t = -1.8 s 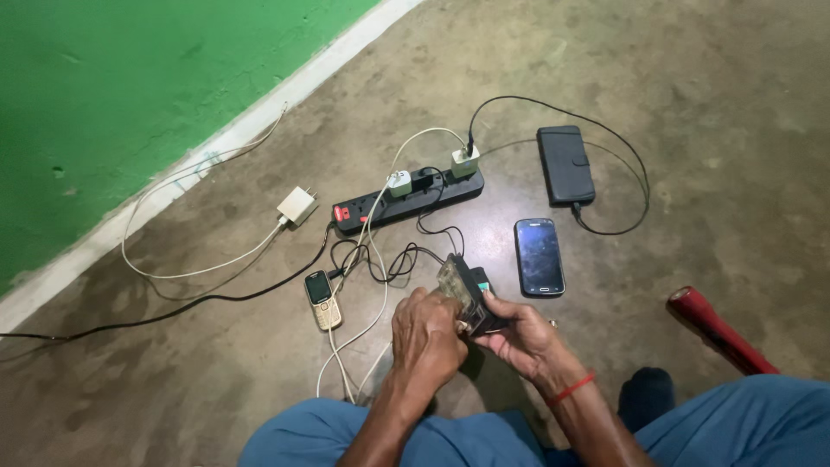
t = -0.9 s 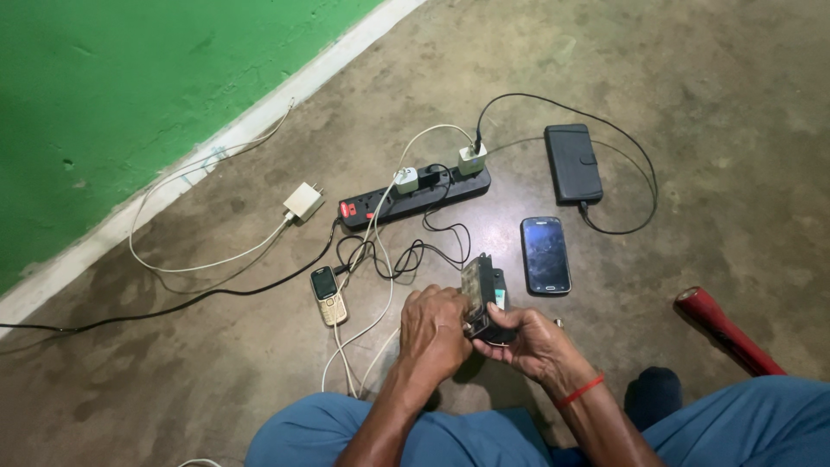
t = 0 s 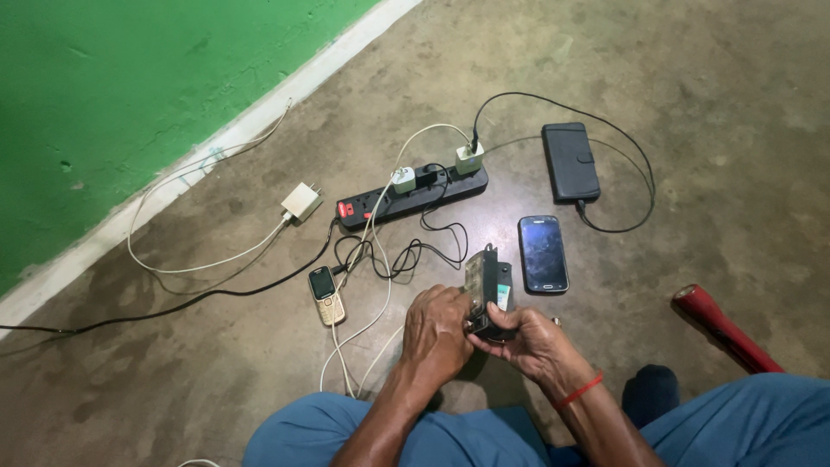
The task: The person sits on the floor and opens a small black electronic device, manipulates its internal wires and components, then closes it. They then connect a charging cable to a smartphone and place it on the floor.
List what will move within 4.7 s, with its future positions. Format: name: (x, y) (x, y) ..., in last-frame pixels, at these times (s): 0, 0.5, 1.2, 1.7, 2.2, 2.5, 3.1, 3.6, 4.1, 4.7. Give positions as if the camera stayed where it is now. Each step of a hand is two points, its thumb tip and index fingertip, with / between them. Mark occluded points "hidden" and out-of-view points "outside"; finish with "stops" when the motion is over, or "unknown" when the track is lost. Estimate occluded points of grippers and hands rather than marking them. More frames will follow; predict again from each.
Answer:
white charging cable: (388, 297) (390, 293) (389, 292) (387, 294) (387, 295) (391, 298) (381, 279) (385, 280) (389, 283) (390, 288)
left hand: (468, 323)/(467, 311) (469, 324)/(467, 311) (464, 327)/(463, 310) (460, 329)/(463, 313) (464, 331)/(466, 315) (450, 319)/(456, 312) (430, 295)/(438, 280) (431, 314)/(430, 290) (403, 314)/(417, 307) (408, 324)/(421, 321)

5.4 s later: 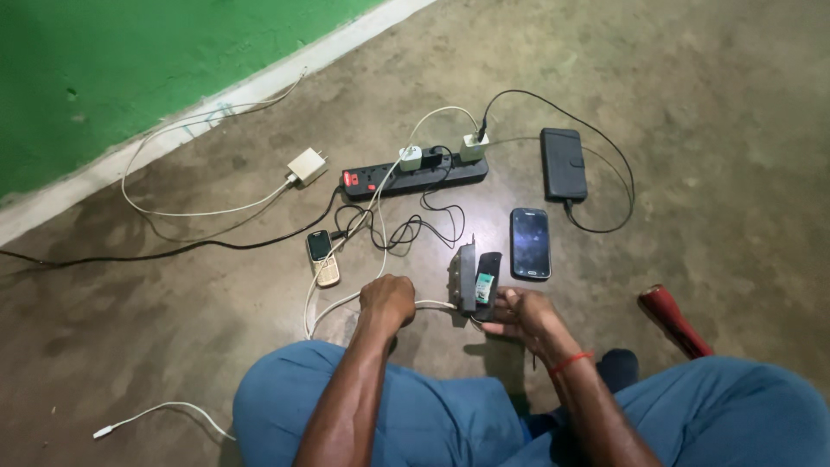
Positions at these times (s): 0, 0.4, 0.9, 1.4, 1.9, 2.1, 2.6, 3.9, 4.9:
left hand: (401, 300)/(404, 299) (402, 301)/(404, 297) (406, 288)/(410, 285) (442, 289)/(467, 264) (443, 289)/(468, 269) (442, 290)/(469, 269) (447, 287)/(471, 266) (445, 282)/(472, 267) (444, 279)/(475, 263)
right hand: (509, 289)/(489, 293) (534, 282)/(519, 284) (530, 289)/(522, 287) (519, 306)/(518, 300) (512, 320)/(507, 316) (514, 317)/(511, 308) (509, 316)/(511, 313) stops

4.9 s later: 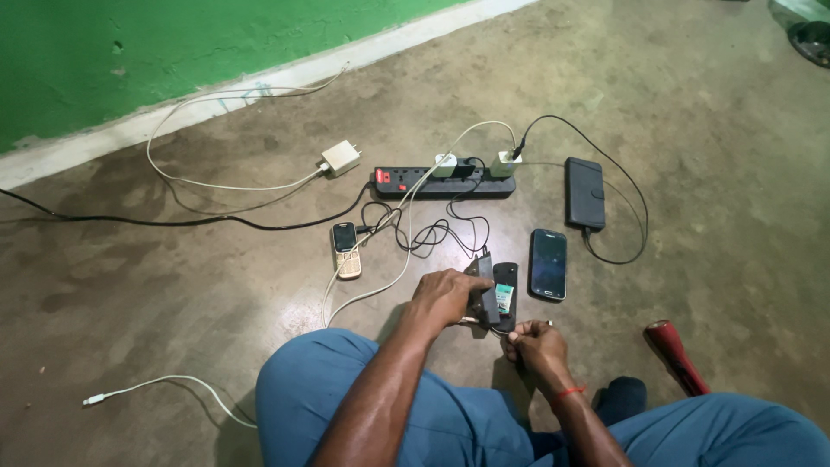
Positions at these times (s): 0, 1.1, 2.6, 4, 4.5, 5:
left hand: (458, 292)/(491, 280) (460, 293)/(495, 281) (462, 296)/(493, 281) (457, 296)/(491, 283) (445, 283)/(453, 278) (443, 316)/(446, 308)

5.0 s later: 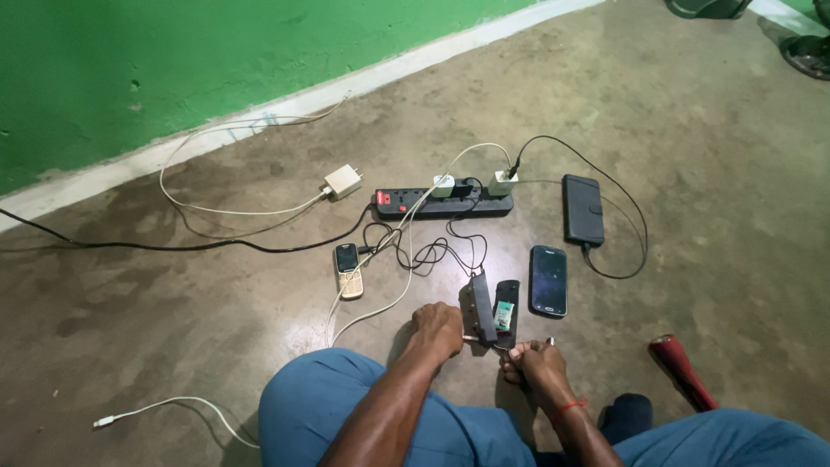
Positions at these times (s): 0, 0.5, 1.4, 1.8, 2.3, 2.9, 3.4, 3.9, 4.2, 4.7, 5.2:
small black electronic device: (489, 310) (489, 311) (488, 312) (486, 310) (483, 308) (487, 307) (490, 311) (502, 309) stops
white charging cable: (407, 291) (408, 292) (408, 293) (406, 293) (406, 289) (406, 289) (423, 285) stops
left hand: (449, 334)/(452, 327) (451, 336)/(453, 329) (458, 332)/(459, 323) (454, 329)/(458, 324) (458, 330)/(455, 326) (454, 329)/(450, 323) (458, 311)/(460, 296) (483, 296)/(474, 268) (491, 300)/(482, 265) (480, 302)/(460, 277) (470, 304)/(456, 282)
right hand: (517, 349)/(512, 352) (516, 349)/(514, 352) (527, 337)/(522, 327) (510, 344)/(504, 328) (504, 335)/(500, 323) (514, 353)/(499, 324) (543, 339)/(529, 325) (521, 294)/(525, 287) (514, 285)/(516, 277) (525, 287)/(526, 281) (532, 291)/(534, 282)

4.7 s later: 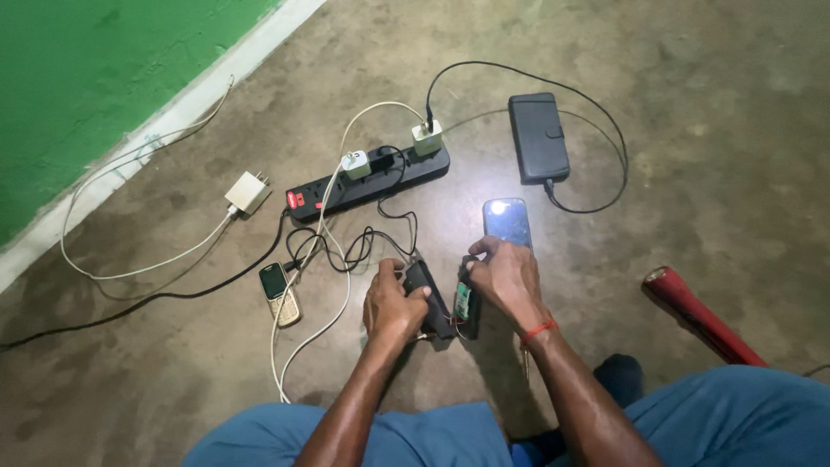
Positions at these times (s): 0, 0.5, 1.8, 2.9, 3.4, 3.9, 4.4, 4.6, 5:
small black electronic device: (444, 301) (441, 301) (434, 302) (427, 310) (423, 328) (425, 327) stops
left hand: (426, 290)/(398, 267) (420, 292)/(401, 269) (419, 285)/(400, 266) (406, 301)/(395, 266) (403, 328)/(386, 289) (407, 336)/(388, 295) stops
right hand: (471, 262)/(476, 250) (472, 272)/(480, 254) (468, 302)/(472, 274) (478, 337)/(484, 294) (477, 353)/(481, 310) (479, 346)/(480, 304) (488, 337)/(490, 300) (496, 334)/(498, 296) (496, 329)/(499, 294)

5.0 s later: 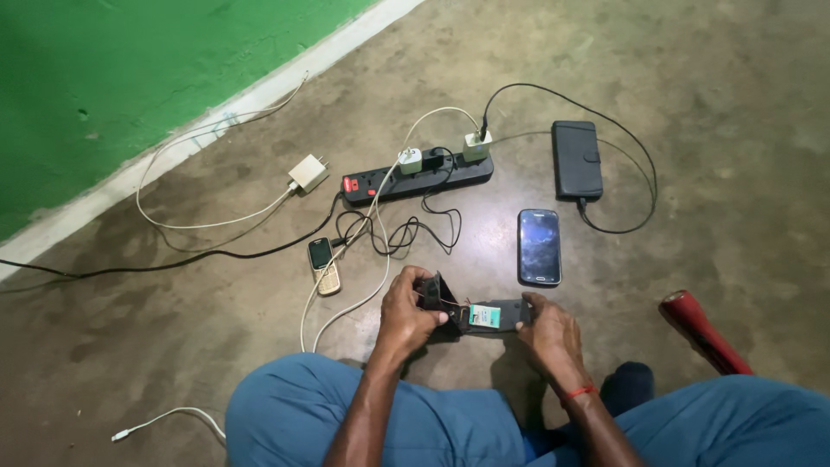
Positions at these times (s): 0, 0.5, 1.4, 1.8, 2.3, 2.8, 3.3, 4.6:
small black electronic device: (463, 313) (463, 312) (467, 311) (467, 309) (464, 302) (455, 299) stops
small yellow screwdriver: hidden hidden (547, 338) (534, 312) (513, 271) (489, 272) (481, 273) (481, 272)
right hand: (523, 324)/(529, 292) (524, 311)/(528, 284) (553, 316)/(562, 313) (561, 317)/(570, 299) (532, 261)/(538, 240) (504, 271)/(504, 257) (498, 272)/(497, 259) (492, 274)/(491, 261)

